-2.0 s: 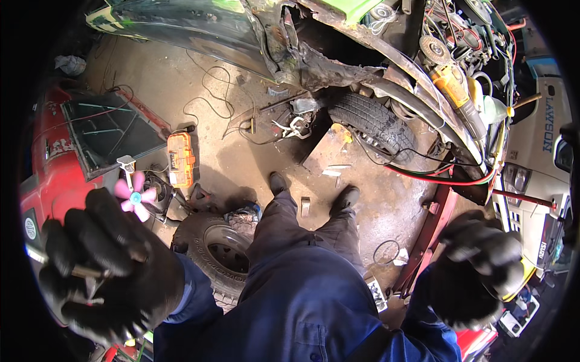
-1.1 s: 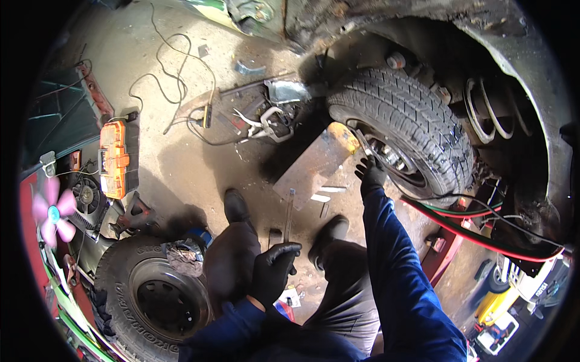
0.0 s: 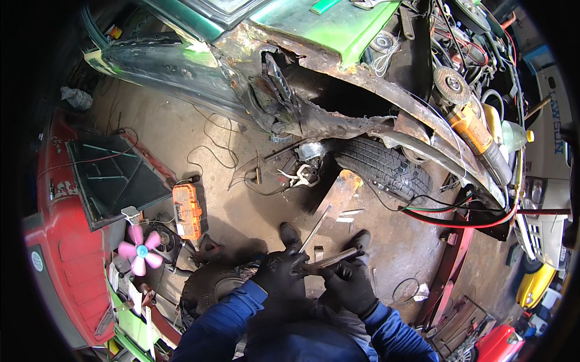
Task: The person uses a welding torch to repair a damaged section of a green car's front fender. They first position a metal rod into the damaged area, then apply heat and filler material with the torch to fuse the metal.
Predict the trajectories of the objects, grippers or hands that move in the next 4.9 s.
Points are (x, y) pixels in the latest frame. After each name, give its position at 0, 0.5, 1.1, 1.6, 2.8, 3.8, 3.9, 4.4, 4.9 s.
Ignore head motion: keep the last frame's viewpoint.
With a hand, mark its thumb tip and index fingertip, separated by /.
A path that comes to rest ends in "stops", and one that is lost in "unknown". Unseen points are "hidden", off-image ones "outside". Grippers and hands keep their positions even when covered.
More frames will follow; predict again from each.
steel chisel rod: (313, 233) (324, 225) (284, 157) (281, 139) (272, 133) (276, 136) (279, 138) (281, 138) (273, 123)
metal-handled hammer: (333, 262) (318, 259) (386, 230) (359, 249) (350, 244) (318, 151) (320, 147) (331, 153) (330, 155)
left hand: (303, 275)/(305, 260) (303, 271)/(305, 248) (277, 191)/(280, 176) (270, 168)/(277, 156) (266, 153)/(267, 144) (277, 155)/(282, 154) (279, 161)/(286, 160) (278, 169)/(289, 168) (266, 149)/(280, 147)
right hand: (324, 273)/(323, 276) (326, 270)/(327, 249) (380, 247)/(385, 254) (356, 262)/(364, 261) (348, 259)/(354, 257) (309, 162)/(323, 150) (317, 153)/(324, 148) (324, 163)/(338, 155) (326, 163)/(334, 156)

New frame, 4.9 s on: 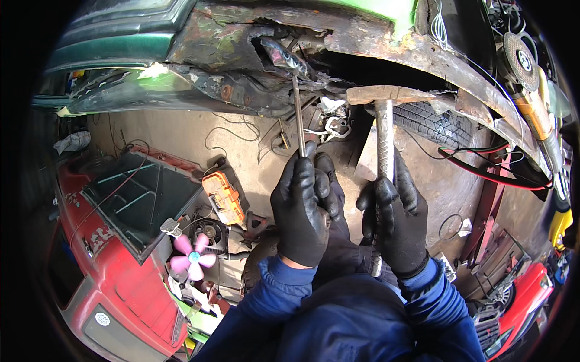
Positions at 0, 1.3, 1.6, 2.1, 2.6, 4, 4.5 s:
steel chisel rod: (299, 120) (289, 117) (286, 119) (287, 119) (291, 120) (279, 117) (278, 117)
metal-handled hammer: (384, 154) (345, 128) (328, 125) (331, 126) (339, 129) (334, 127) (315, 124)
left hand: (302, 162)/(316, 146) (285, 155)/(300, 149) (281, 157)/(292, 148) (280, 158)/(294, 159) (293, 166)/(307, 157) (281, 152)/(291, 139) (279, 150)/(286, 137)
right hand: (386, 176)/(385, 147) (347, 125)/(342, 106) (320, 125)/(326, 109) (317, 129)/(343, 102) (334, 143)/(347, 117) (319, 140)/(335, 114) (306, 143)/(324, 109)

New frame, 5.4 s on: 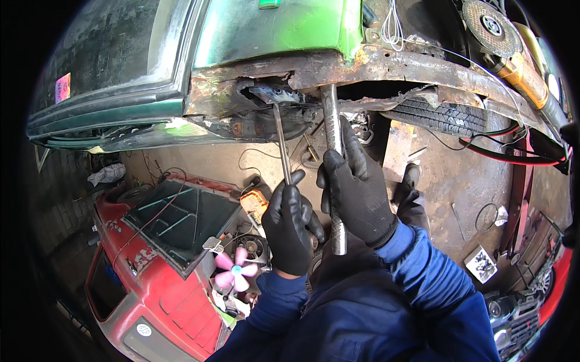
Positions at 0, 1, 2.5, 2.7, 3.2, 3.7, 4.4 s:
steel chisel rod: (283, 147) (262, 144) (295, 158) (280, 146) (283, 136) (282, 144) (277, 139)
metal-handled hammer: (333, 145) (317, 150) (369, 201) (369, 195) (313, 173) (279, 175) (352, 187)
left hand: (288, 190)/(300, 176) (266, 186)/(278, 171) (291, 199)/(319, 186) (285, 192)/(310, 177) (283, 170)/(304, 157) (272, 169)/(294, 158) (272, 176)/(298, 163)
right hand: (330, 159)/(337, 128) (312, 172)/(323, 133) (357, 224)/(379, 182) (362, 221)/(379, 175) (305, 187)/(318, 140) (282, 200)/(289, 160) (350, 200)/(351, 168)

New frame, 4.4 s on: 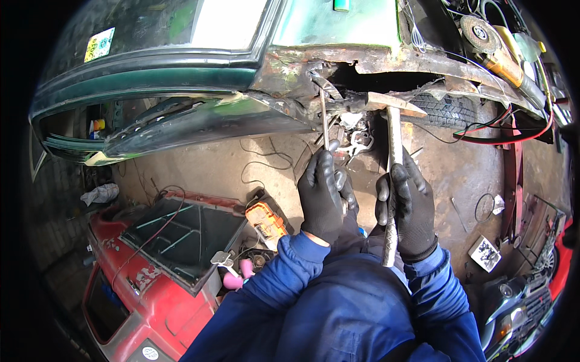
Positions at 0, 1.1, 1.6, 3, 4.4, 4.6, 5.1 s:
steel chisel rod: (324, 123) (316, 128) (311, 126) (318, 139) (306, 131) stops
metal-handled hammer: (395, 158) (426, 171) (412, 168) (346, 118) (411, 162) (413, 163) (412, 153)
left hand: (324, 154)/(340, 147) (329, 169)/(333, 158) (321, 162)/(327, 153) (324, 152)/(324, 140) (328, 171)/(320, 158) (330, 170)/(322, 156) (325, 168)/(320, 157)
right hand: (399, 166)/(390, 145) (448, 198)/(436, 168) (434, 194)/(422, 160) (368, 137)/(355, 106) (426, 178)/(421, 154) (430, 180)/(423, 157) (427, 173)/(419, 153)

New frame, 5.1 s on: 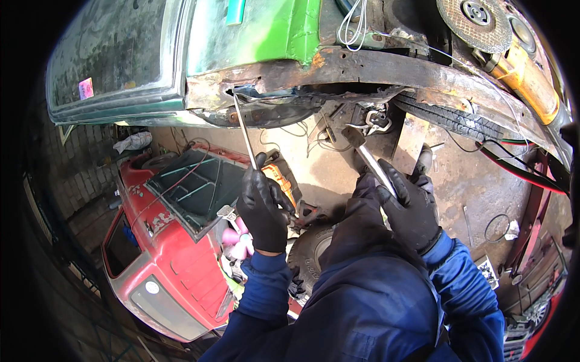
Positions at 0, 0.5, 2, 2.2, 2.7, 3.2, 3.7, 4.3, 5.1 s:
steel chisel rod: (246, 134) (254, 129) (268, 156) (259, 145) (271, 146) (318, 159) (341, 222) (336, 213) (332, 202)
metal-handled hammer: (373, 166) (334, 135) (423, 190) (431, 201) (440, 203) (452, 173) (437, 171) (397, 177) (317, 140)
left hand: (254, 174)/(263, 158) (253, 161)/(270, 149) (265, 191)/(274, 174) (259, 183)/(264, 164) (269, 182)/(272, 165) (321, 193)/(319, 179) (346, 236)/(348, 232) (336, 228)/(337, 222) (330, 213)/(329, 205)
right hand: (382, 193)/(385, 166) (318, 143)/(301, 142) (397, 226)/(408, 216) (406, 237)/(417, 225) (410, 247)/(427, 230) (456, 233)/(464, 202) (445, 199)/(441, 182) (395, 198)/(393, 191) outside

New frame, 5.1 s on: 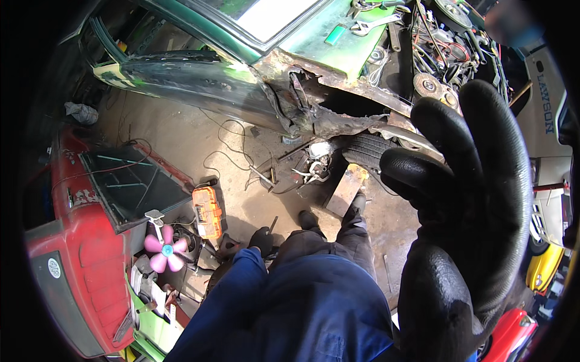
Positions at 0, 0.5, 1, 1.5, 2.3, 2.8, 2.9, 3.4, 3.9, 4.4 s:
steel chisel rod: (272, 226) (280, 217) (273, 209) (311, 183) hidden hidden hidden hidden hidden hidden
brass welding torch with hoses: (503, 150) (503, 150) (503, 150) (503, 150) (503, 146) (503, 145) (503, 145) (512, 148) (539, 159) (537, 151)
looped filler wire: (376, 72) (376, 72) (376, 72) (376, 72) (376, 72) (380, 63) (381, 63) (380, 62) (381, 60) hidden
left hand: (268, 236)/(267, 229) (279, 223)/(278, 220) (271, 214)/(270, 209) (314, 189)/(311, 182) (377, 76)/(371, 60) (370, 71)/(370, 57) (369, 69)/(370, 54) (369, 70)/(369, 61) (369, 73)/(369, 66) (372, 67)/(368, 68)
right hand: (408, 289)/(461, 130) (469, 261)/(514, 165) (472, 218)/(488, 195) (511, 181)/(522, 173) (496, 169)/(506, 161) (493, 168)/(505, 161) (494, 168)/(505, 161) (506, 175)/(514, 167) (532, 190)/(533, 179) (528, 189)/(533, 178)

